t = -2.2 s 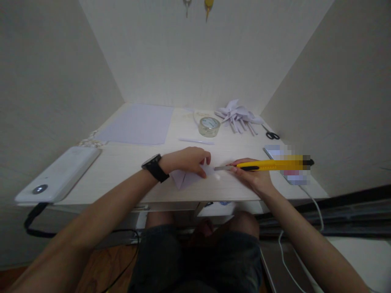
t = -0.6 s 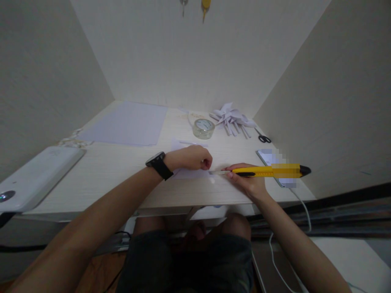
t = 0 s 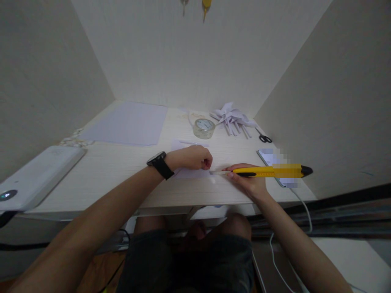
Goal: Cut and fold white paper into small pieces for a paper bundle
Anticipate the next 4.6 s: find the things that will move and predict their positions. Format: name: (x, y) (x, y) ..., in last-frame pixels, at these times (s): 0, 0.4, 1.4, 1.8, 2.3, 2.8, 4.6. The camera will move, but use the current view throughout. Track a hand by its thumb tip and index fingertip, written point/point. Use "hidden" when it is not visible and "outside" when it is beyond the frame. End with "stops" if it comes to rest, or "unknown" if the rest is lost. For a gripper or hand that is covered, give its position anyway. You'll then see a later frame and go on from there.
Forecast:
yellow utility knife: (261, 172) (261, 172) (263, 174) (263, 174) (264, 175) (266, 182) (277, 177)
folded white paper triangle: (188, 169) (188, 169) (190, 168) (189, 168) (189, 168) (188, 167) (209, 178)
left hand: (203, 166)/(207, 170) (206, 171)/(207, 171) (207, 172)/(207, 174) (207, 171)/(206, 173) (208, 171)/(207, 173) (208, 172)/(206, 173) (193, 191)/(194, 192)
right hand: (227, 173)/(226, 172) (226, 174)/(227, 173) (228, 176)/(226, 173) (228, 176)/(227, 173) (227, 175)/(226, 173) (228, 176)/(227, 174) (255, 169)/(259, 166)

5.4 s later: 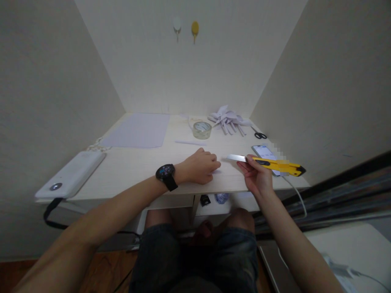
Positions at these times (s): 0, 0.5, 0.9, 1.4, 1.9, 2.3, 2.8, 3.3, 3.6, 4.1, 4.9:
yellow utility knife: (266, 164) (266, 163) (263, 165) (258, 166) (258, 166) (258, 167) (259, 167) stops
folded white paper triangle: (209, 167) (205, 164) (202, 164) (197, 162) (197, 162) (197, 163) (197, 162) (197, 162) (196, 165) stops
left hand: (211, 175)/(212, 171) (209, 170)/(209, 167) (210, 168)/(210, 168) (209, 169)/(209, 170) (210, 169)/(213, 168) (208, 170)/(210, 171) (208, 170)/(209, 171) (207, 169)/(209, 172) (209, 170)/(210, 168) (210, 165)/(213, 167) (209, 166)/(213, 167)
right hand: (248, 158)/(251, 155) (246, 159)/(251, 157) (239, 162)/(243, 160) (231, 168)/(233, 164) (232, 167)/(234, 162) (230, 169)/(232, 165) (230, 169)/(232, 164) (229, 169)/(230, 166) (228, 168)/(229, 168) stops

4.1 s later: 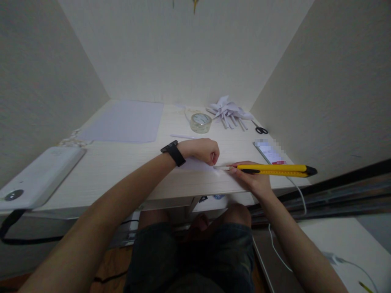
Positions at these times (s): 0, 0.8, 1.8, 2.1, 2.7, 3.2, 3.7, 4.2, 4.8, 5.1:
yellow utility knife: (265, 169) (265, 171) (265, 172) (265, 172) (264, 184) (279, 172) (275, 170) (262, 166) (247, 161) (253, 162)
left hand: (210, 163)/(213, 166) (209, 164)/(214, 165) (210, 166)/(211, 167) (210, 166)/(210, 166) (210, 166)/(211, 168) (208, 165)/(213, 154) (195, 177)/(195, 181) (175, 166)/(184, 172) (195, 167)/(193, 157) (198, 170)/(199, 165)
right hand: (231, 169)/(231, 167) (232, 169)/(232, 168) (231, 171)/(230, 169) (231, 171)/(230, 169) (229, 176)/(226, 173) (248, 165)/(251, 163) (246, 166)/(250, 163) (234, 167)/(235, 163) (220, 165)/(221, 162) (224, 164)/(226, 160)

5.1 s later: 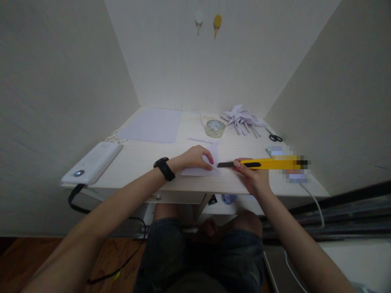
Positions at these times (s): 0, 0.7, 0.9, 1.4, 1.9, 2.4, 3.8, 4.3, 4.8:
yellow utility knife: (263, 164) (264, 177) (265, 177) (263, 175) (263, 175) (263, 174) (266, 181) (274, 181) (272, 171)
folded white paper triangle: (205, 165) (205, 165) (205, 165) (205, 165) (205, 165) (205, 164) (204, 166) (206, 167) (209, 176)
left hand: (211, 169)/(212, 164) (210, 167)/(210, 164) (210, 167)/(211, 164) (210, 167)/(211, 164) (210, 168)/(211, 164) (210, 169)/(211, 164) (211, 167)/(210, 164) (213, 168)/(213, 166) (205, 162)/(206, 154)
right hand: (235, 164)/(237, 162) (232, 173)/(230, 172) (232, 171)/(231, 171) (230, 173)/(230, 172) (230, 172)/(230, 172) (230, 172)/(228, 171) (230, 172)/(230, 171) (234, 175)/(234, 173) (241, 168)/(242, 165)

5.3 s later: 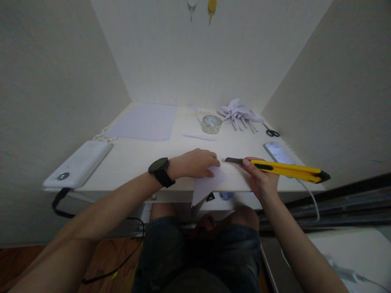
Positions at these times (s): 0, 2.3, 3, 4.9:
yellow utility knife: (276, 168) (263, 163) (275, 163) (271, 164)
folded white paper triangle: (210, 180) (212, 174) (209, 167) (206, 169)
left hand: (213, 176)/(218, 169) (211, 163)/(211, 156) (211, 156)/(213, 156) (214, 161)/(212, 160)
right hand: (245, 162)/(248, 160) (235, 160)/(238, 158) (246, 155)/(251, 155) (240, 157)/(244, 154)

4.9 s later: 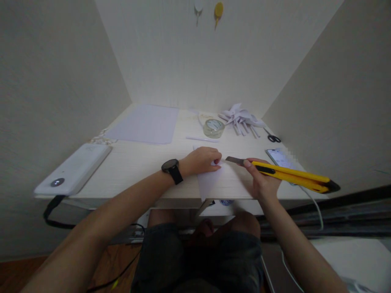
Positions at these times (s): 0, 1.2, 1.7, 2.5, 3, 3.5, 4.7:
yellow utility knife: (279, 173) (271, 170) (267, 168) (275, 175) (274, 176) (274, 176) (274, 179)
left hand: (217, 166)/(215, 165) (206, 155)/(202, 147) (216, 163)/(213, 161) (217, 165)/(213, 160) stops
right hand: (245, 163)/(249, 161) (238, 167)/(239, 165) (235, 168)/(235, 165) (239, 169)/(239, 169) stops

